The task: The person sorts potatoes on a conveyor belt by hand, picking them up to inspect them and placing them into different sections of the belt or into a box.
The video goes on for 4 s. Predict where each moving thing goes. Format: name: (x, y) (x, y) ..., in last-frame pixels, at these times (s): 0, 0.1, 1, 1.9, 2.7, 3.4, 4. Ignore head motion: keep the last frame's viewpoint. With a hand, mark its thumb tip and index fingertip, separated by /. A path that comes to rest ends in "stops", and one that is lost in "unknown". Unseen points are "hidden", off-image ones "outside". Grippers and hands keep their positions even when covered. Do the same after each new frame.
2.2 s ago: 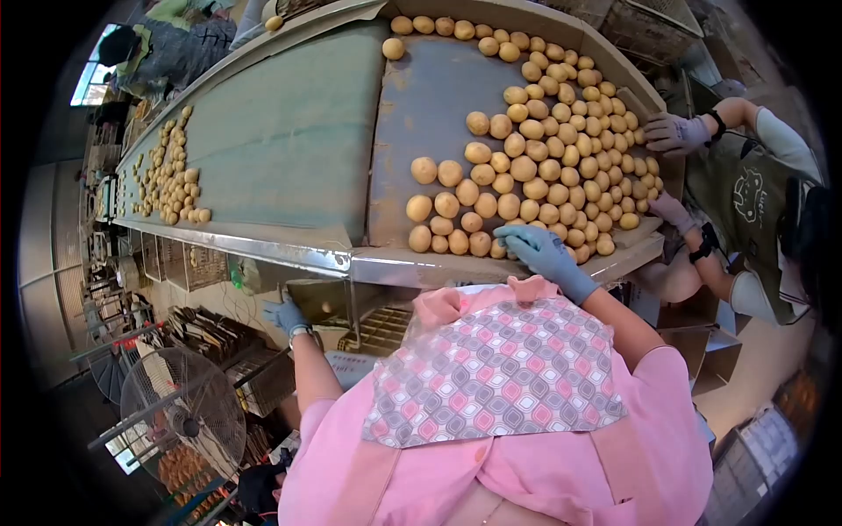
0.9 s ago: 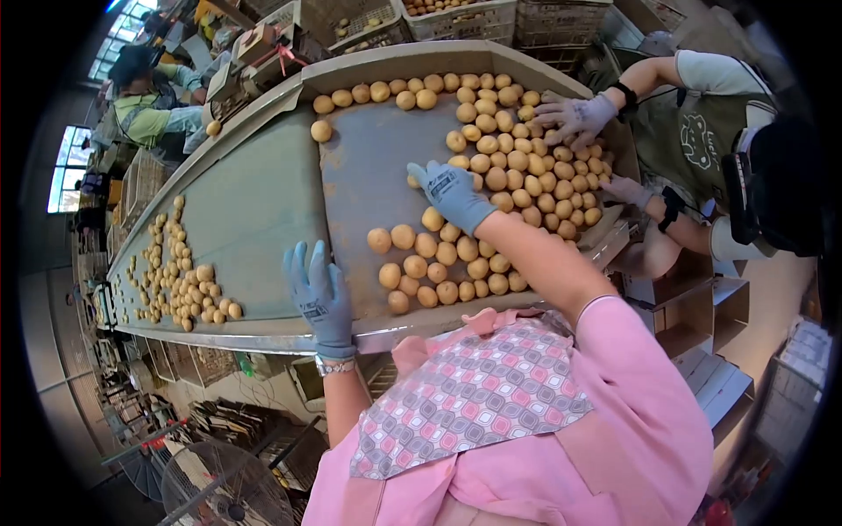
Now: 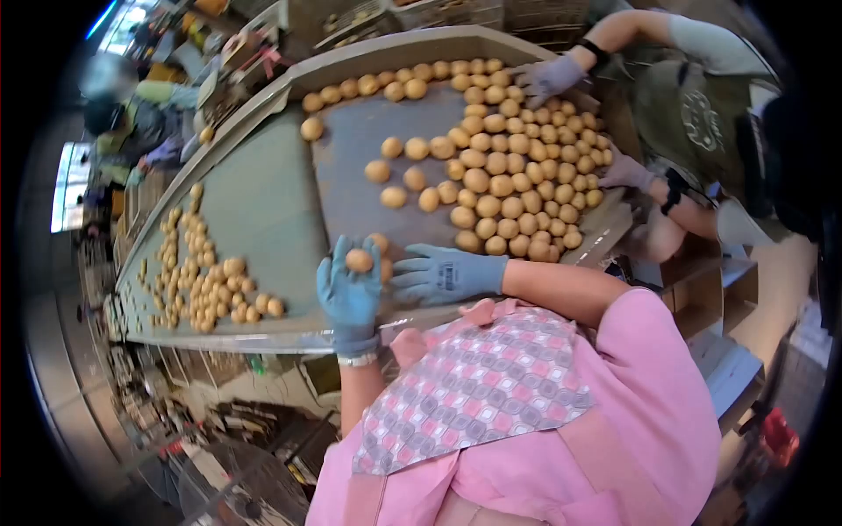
left hand: (328, 261)/(345, 236) (333, 268)/(345, 240) (292, 272)/(258, 267) (325, 271)/(300, 253) (325, 276)/(318, 263) (325, 262)/(321, 251) (324, 264)/(319, 252)
right hand: (423, 294)/(400, 292) (424, 267)/(406, 250) (492, 197)/(480, 183) (418, 207)/(403, 182) (449, 249)/(436, 239) (427, 276)/(428, 276) (484, 166)/(479, 156)

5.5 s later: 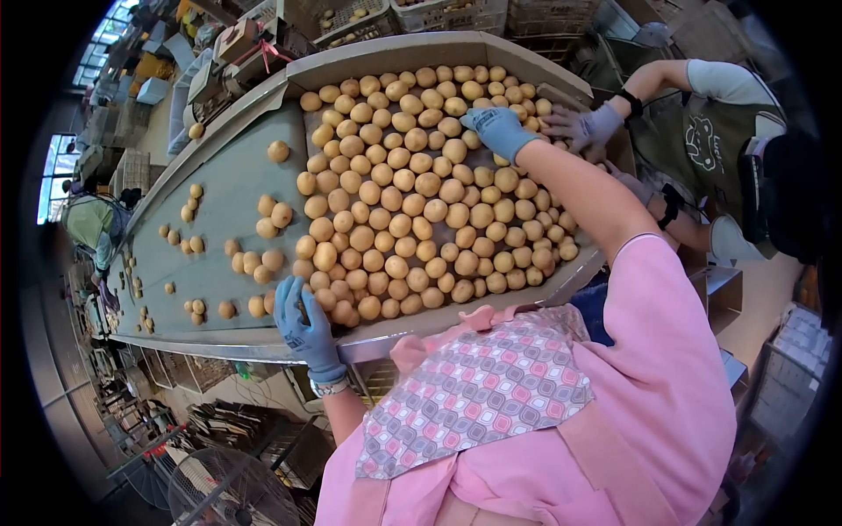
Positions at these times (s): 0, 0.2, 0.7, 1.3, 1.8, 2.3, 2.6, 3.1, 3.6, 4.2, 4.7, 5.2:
small blemished potato: hidden hidden hidden (396, 252) (456, 277) (388, 284) (387, 284) (303, 368) hidden hidden hidden hidden
round tan potato: hidden hidden hidden hidden (475, 252) (377, 259) (370, 264) (283, 345) hidden hidden hidden hidden
large reddish-brown potato: hidden hidden hidden hidden hidden hidden hidden (362, 279) (362, 279) (385, 268) (404, 259) (190, 98)
brownish potato: hidden hidden hidden hidden hidden hidden hidden hidden hidden hidden (453, 269) (236, 136)
left hand: (308, 297)/(300, 281) (305, 293)/(298, 278) (302, 298)/(296, 281) (390, 243)/(391, 216) (462, 247)/(472, 227) (374, 259)/(376, 233) (373, 266)/(369, 242) (267, 362)/(269, 324) (297, 378)/(301, 370) (391, 251)/(390, 229) (418, 267)/(396, 220) (327, 302)/(289, 289)
right hand: (482, 126)/(473, 124) (474, 115)/(468, 115) (460, 135)/(449, 125) (488, 107)/(490, 94) (481, 257)/(475, 219) (450, 131)/(445, 118) (450, 200)/(438, 201) (459, 258)/(437, 247) (515, 271)/(503, 258) (405, 276)/(398, 267) (438, 256)/(416, 245) (204, 118)/(209, 127)

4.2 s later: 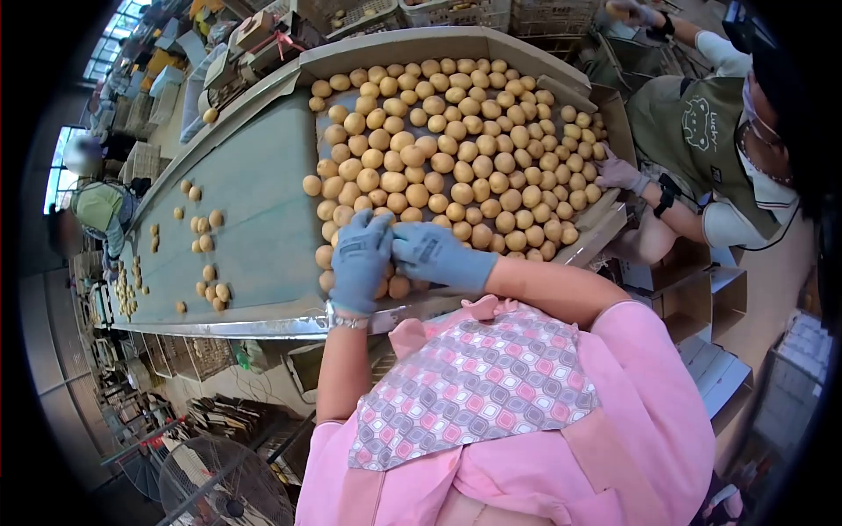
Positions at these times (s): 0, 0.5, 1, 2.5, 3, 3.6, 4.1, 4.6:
large reddish-brown potato: (378, 244) (397, 235) (190, 84) hidden hidden hidden hidden hidden
brownish potato: hidden (449, 251) (235, 121) hidden hidden hidden hidden hidden
left hand: (388, 236)/(387, 214) (413, 249)/(391, 202) (322, 285)/(285, 272) (353, 229)/(349, 194) (343, 262)/(333, 237) (338, 285)/(328, 264) stops
right hand: (401, 262)/(395, 253) (434, 238)/(412, 228) (204, 104)/(209, 113) (370, 181)/(366, 139) (430, 103)/(415, 97) (442, 111)/(431, 107) (387, 93)/(380, 87) (359, 126)/(355, 119)

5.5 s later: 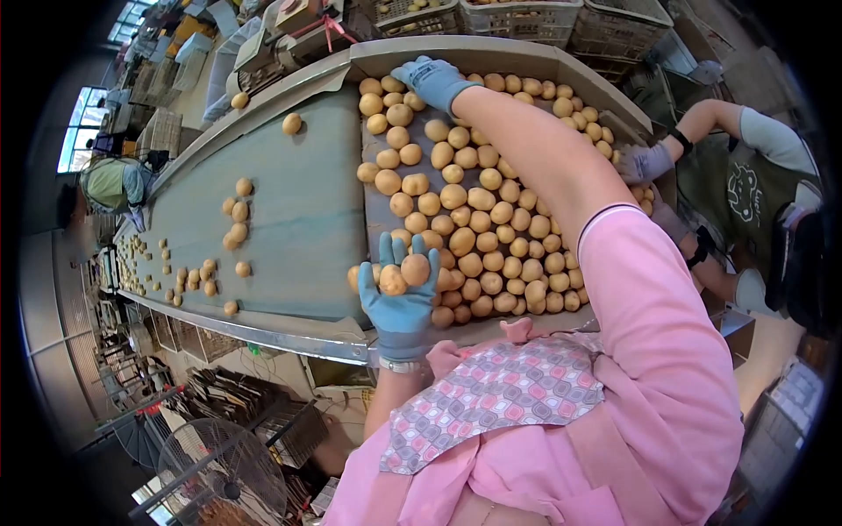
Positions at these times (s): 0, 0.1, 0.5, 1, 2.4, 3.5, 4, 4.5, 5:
knobbly yellow potato: (392, 280) (387, 281) (389, 278) (375, 275) hidden hidden hidden hidden hidden
round tan potato: hidden hidden (437, 124) (400, 234) hidden hidden hidden hidden hidden
cardboard box of potatoes: hidden hidden hidden hidden hidden (635, 224) (592, 358) (614, 383) (614, 383)
left hand: (363, 265)/(385, 234) (360, 267)/(382, 235) (366, 262)/(395, 225) (362, 258)/(381, 225) (330, 372)/(339, 360) (331, 323)/(338, 326) (348, 302)/(353, 308) (319, 312)/(325, 311) (353, 330)/(355, 323)
right hand: (409, 87)/(396, 74) (417, 93)/(409, 79) (436, 149)/(425, 125) (410, 103)/(408, 94) (537, 284)/(529, 259) (612, 269)/(608, 271) (609, 417)/(606, 417) (587, 358)/(587, 348) (571, 313)/(571, 307)

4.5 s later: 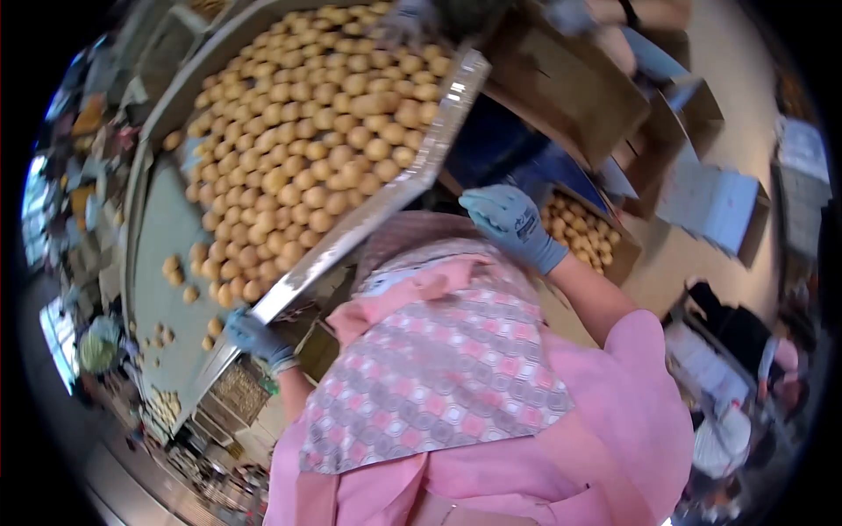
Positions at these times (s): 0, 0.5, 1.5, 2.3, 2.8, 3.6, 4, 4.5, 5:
left hand: (236, 316)/(245, 314) (249, 313)/(252, 307) (242, 241)/(227, 223) (289, 210)/(288, 210) (361, 153)/(360, 142) (482, 144)/(482, 116) (479, 138)/(474, 101) (393, 162)/(370, 123) (295, 236)/(280, 215)
right hand: (479, 216)/(470, 205) (427, 183)/(422, 178) (360, 165)/(365, 150) (336, 154)/(332, 155) (332, 120)/(336, 118) (414, 149)/(416, 139) (420, 154)/(418, 140) (363, 162)/(345, 154) (250, 49)/(252, 48)

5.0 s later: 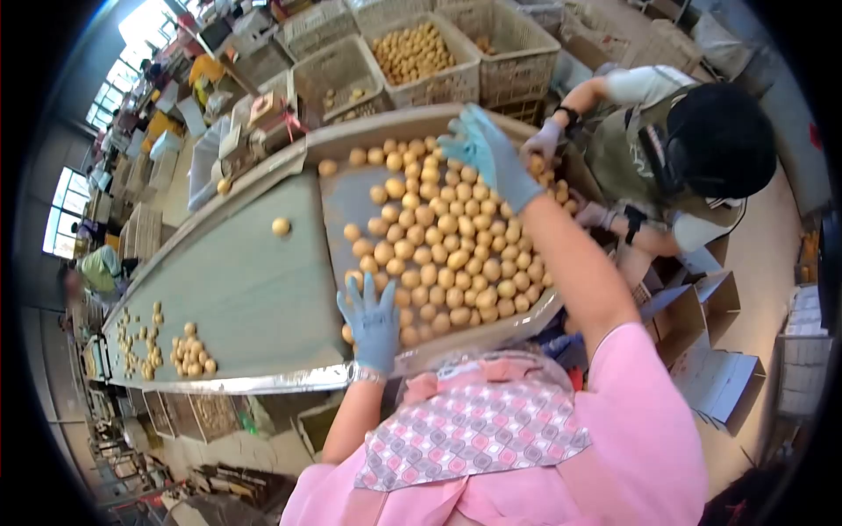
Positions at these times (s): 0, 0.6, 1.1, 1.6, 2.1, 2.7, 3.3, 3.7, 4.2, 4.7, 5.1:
left hand: (396, 307)/(392, 282) (292, 433)/(279, 431) (327, 500)/(325, 506) (327, 481)/(315, 486) (320, 428)/(308, 431) (280, 466)/(281, 460) (306, 451)/(290, 442) (368, 423)/(370, 417) (297, 444)/(283, 443) (271, 457)/(270, 452) (396, 326)/(401, 299)
right hand: (460, 133)/(452, 131) (457, 355)/(442, 347) (307, 420)/(286, 421) (289, 389)/(281, 399) (285, 390)/(280, 402) (288, 407)/(282, 418) (282, 430)/(280, 438) (317, 402)/(300, 401) (551, 292)/(545, 277) (553, 314)/(544, 302) (492, 304)/(482, 299)

